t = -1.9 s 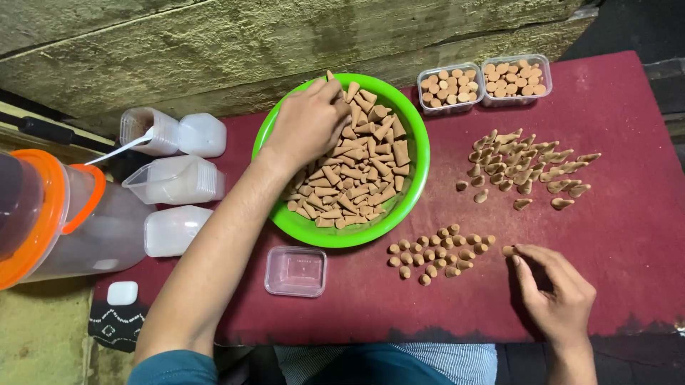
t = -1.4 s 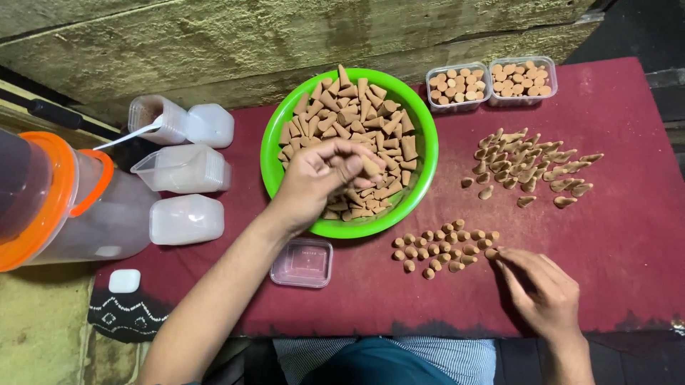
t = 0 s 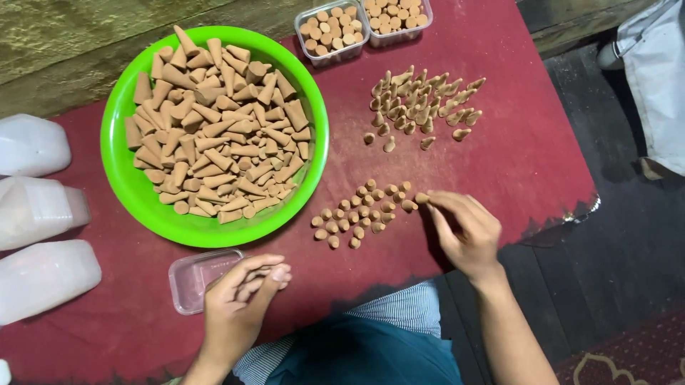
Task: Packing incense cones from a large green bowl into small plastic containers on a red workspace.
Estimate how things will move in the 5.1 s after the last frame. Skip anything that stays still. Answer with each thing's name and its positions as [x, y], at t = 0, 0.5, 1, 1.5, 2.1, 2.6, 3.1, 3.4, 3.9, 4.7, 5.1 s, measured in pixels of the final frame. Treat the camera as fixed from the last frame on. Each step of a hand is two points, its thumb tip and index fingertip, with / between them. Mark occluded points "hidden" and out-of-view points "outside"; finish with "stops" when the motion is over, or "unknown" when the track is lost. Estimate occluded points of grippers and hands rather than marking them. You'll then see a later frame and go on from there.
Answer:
tan incense cone: hidden hidden hidden hidden hidden hidden [129, 110] [183, 189] [258, 289] [389, 215] [426, 184]
left hand: [282, 275]/[281, 262] [167, 284]/[166, 279] [120, 274]/[136, 278] [128, 270]/[131, 267] [133, 269]/[135, 264] [136, 271]/[135, 265] [133, 271]/[133, 266] [131, 273]/[132, 266] [227, 319]/[224, 294] [267, 261]/[269, 241] [225, 250]/[229, 237]
right hand: [428, 205]/[429, 199] [439, 202]/[445, 189] [268, 194]/[246, 159] [190, 199]/[185, 139] [187, 113]/[160, 92] [180, 76]/[141, 75] [131, 114]/[103, 95] [192, 184]/[171, 145] [274, 297]/[279, 260] [387, 214]/[392, 206] [434, 190]/[435, 186]

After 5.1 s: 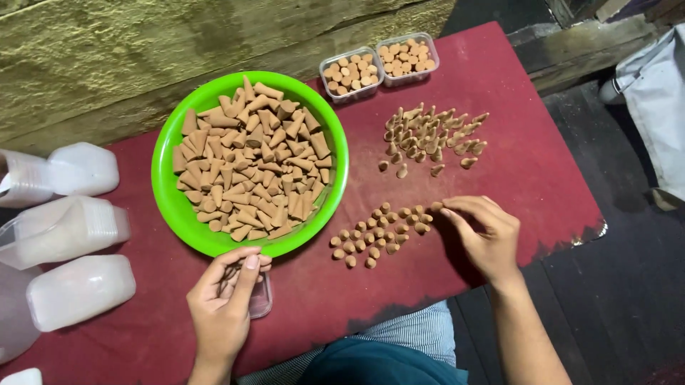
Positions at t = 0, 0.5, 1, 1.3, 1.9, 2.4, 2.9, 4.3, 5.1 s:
left hand: [255, 261]/[257, 250] [252, 253]/[253, 242] [256, 191]/[258, 177] [298, 194]/[299, 161] [296, 184]/[291, 163] [270, 180]/[270, 169] [264, 175]/[268, 165] [271, 178]/[292, 156] [283, 175]/[284, 155]
right hand: [443, 211]/[444, 208] [444, 211]/[444, 197] [449, 224]/[445, 217] [443, 231]/[439, 228] [459, 230]/[457, 227] [468, 225]/[468, 221] stops

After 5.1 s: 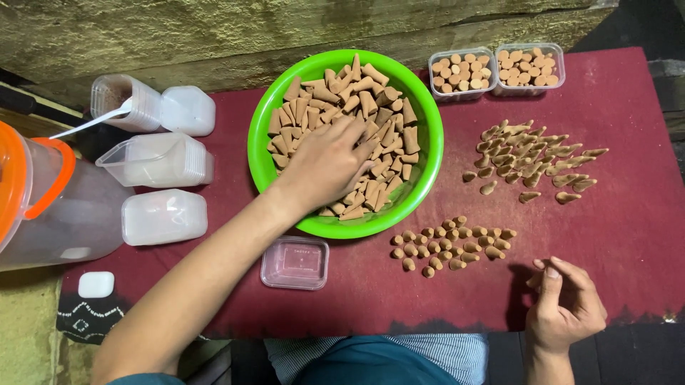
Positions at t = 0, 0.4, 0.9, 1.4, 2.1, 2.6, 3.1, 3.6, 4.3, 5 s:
tan incense cone: hidden hidden hidden hidden [330, 196] [391, 267] [446, 271] [451, 249] [385, 107] [377, 127]
left hand: [369, 162]/[374, 142] [367, 168]/[368, 157] [369, 116]/[400, 99] [356, 103]/[376, 88] [317, 210]/[315, 190] [379, 271]/[403, 264] [403, 225]/[406, 227] [370, 118]/[385, 107] [310, 151]/[308, 138] [304, 159]/[301, 143]
right hand: [554, 264]/[553, 261] [554, 263]/[554, 260] [554, 263]/[553, 260] [553, 263]/[552, 260] [540, 273]/[536, 268] [394, 293]/[406, 274] [443, 277]/[462, 275] [450, 253]/[471, 247] [395, 108]/[399, 109] [383, 126]/[376, 115]

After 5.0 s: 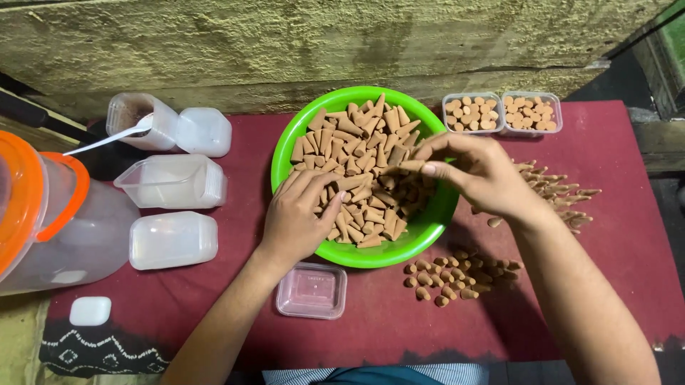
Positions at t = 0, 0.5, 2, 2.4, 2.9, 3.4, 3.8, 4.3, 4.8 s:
tan incense cone: [412, 166] [495, 222] [527, 281] stops
left hand: [340, 192]/[339, 177] [346, 195]/[349, 179] [410, 193]/[416, 165] [406, 186]/[417, 154] [387, 172]/[404, 162] [387, 171]/[395, 164] [395, 171]/[427, 169] [420, 176]/[402, 178] [419, 165]/[424, 159]
right hand: [422, 166]/[415, 155] [495, 234]/[501, 195] [516, 326]/[515, 321] [487, 326]/[486, 318] [510, 326]/[508, 316] [510, 326]/[509, 315] [501, 324]/[502, 314] [497, 320]/[497, 311] [499, 317]/[500, 308]

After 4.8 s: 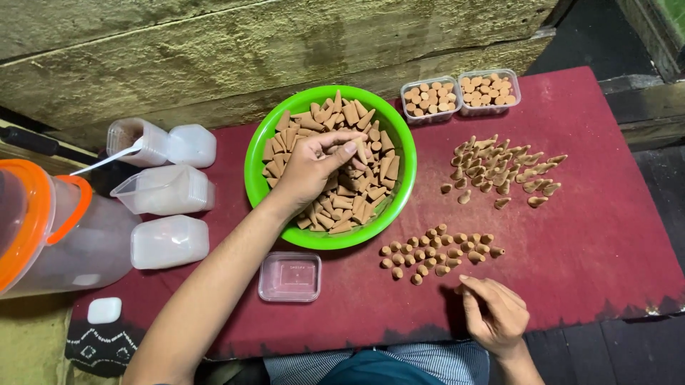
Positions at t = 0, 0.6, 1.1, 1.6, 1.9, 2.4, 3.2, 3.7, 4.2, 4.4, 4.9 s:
slim tan incense cone: [361, 151] [405, 238] [486, 255] [526, 203] [518, 205] stops
tan incense cone: hidden hidden hidden hidden hidden hidden [395, 266] [395, 259] [377, 226] [370, 201] hidden
left hand: [357, 146]/[366, 141] [396, 244]/[399, 241] [438, 271]/[441, 257] [387, 213]/[393, 210] [353, 197]/[353, 191] [356, 173]/[339, 193] [391, 272]/[404, 258] [356, 275]/[363, 254] [252, 200]/[252, 206] [237, 179]/[243, 178] [238, 182]/[243, 170]
right hand: [465, 288]/[464, 279] [453, 294]/[461, 288] [492, 264]/[495, 255] [532, 205]/[536, 200] [521, 211]/[534, 187] [545, 243]/[556, 235] [412, 279]/[409, 268] [403, 271]/[410, 263] [382, 233]/[377, 228] [384, 208]/[374, 204] [357, 181]/[345, 174]

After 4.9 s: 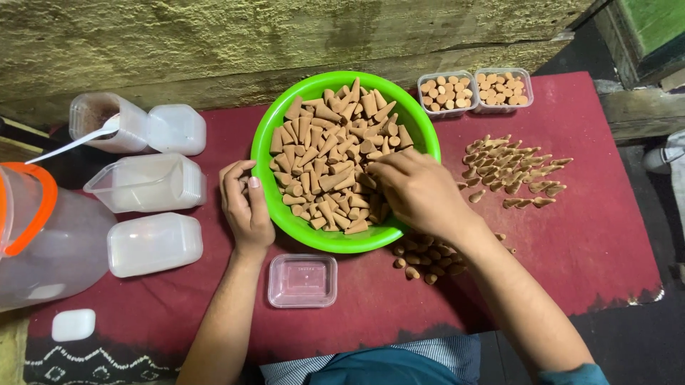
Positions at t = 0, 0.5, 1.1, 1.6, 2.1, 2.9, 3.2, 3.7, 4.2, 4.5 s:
tan incense cone: hidden hidden hidden hidden hidden hidden hidden hidden [353, 145] [435, 205]
right hand: [384, 181]/[373, 172] [376, 174]/[369, 176] [406, 148]/[403, 146] [378, 163]/[373, 157] [363, 145]/[362, 127] [372, 165]/[369, 163] [357, 145]/[353, 141] [341, 138]/[346, 135] [359, 149]/[356, 139] [432, 212]/[429, 199]

